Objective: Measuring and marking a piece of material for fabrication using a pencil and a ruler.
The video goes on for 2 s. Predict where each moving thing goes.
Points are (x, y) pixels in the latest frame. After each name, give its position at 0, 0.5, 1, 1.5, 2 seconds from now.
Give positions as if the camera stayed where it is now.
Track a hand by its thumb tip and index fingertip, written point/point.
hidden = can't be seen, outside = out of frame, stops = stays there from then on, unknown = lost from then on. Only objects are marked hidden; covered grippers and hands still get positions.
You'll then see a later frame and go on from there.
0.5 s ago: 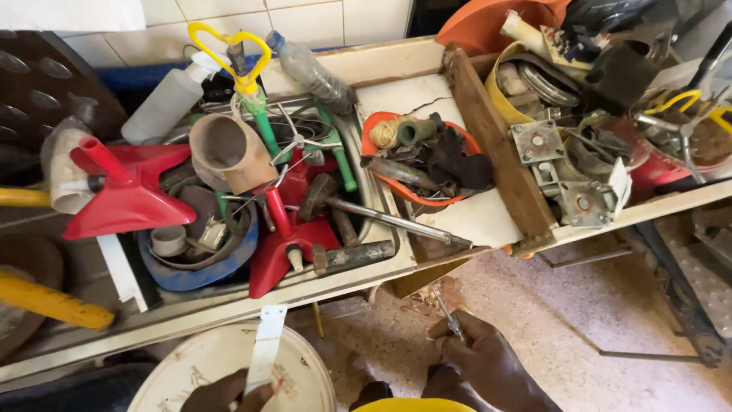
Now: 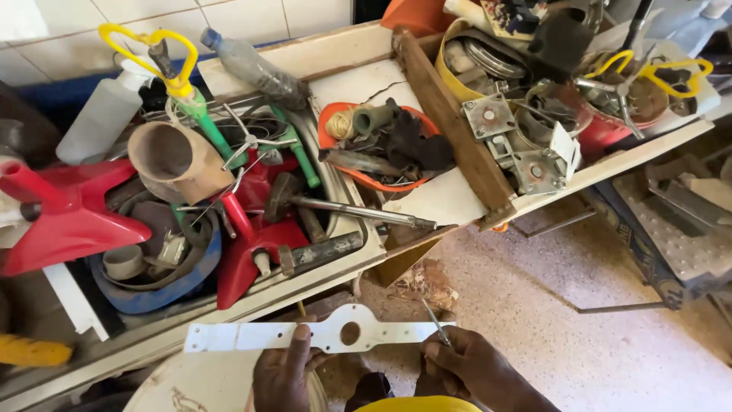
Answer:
white flat bracket with round hole: (347, 332) (364, 327) (390, 313) (397, 336) (411, 327)
thin pointed metal tool: (438, 325) (472, 317) (499, 286) (485, 276) (489, 284)
left hand: (301, 331)/(311, 321) (309, 336)/(327, 326) (292, 344)/(304, 332) (351, 385)/(341, 371) (360, 368)/(353, 353)
right hand: (427, 350)/(430, 362) (455, 323)/(447, 330) (479, 293)/(470, 294) (467, 288)/(461, 291) (470, 291)/(475, 292)

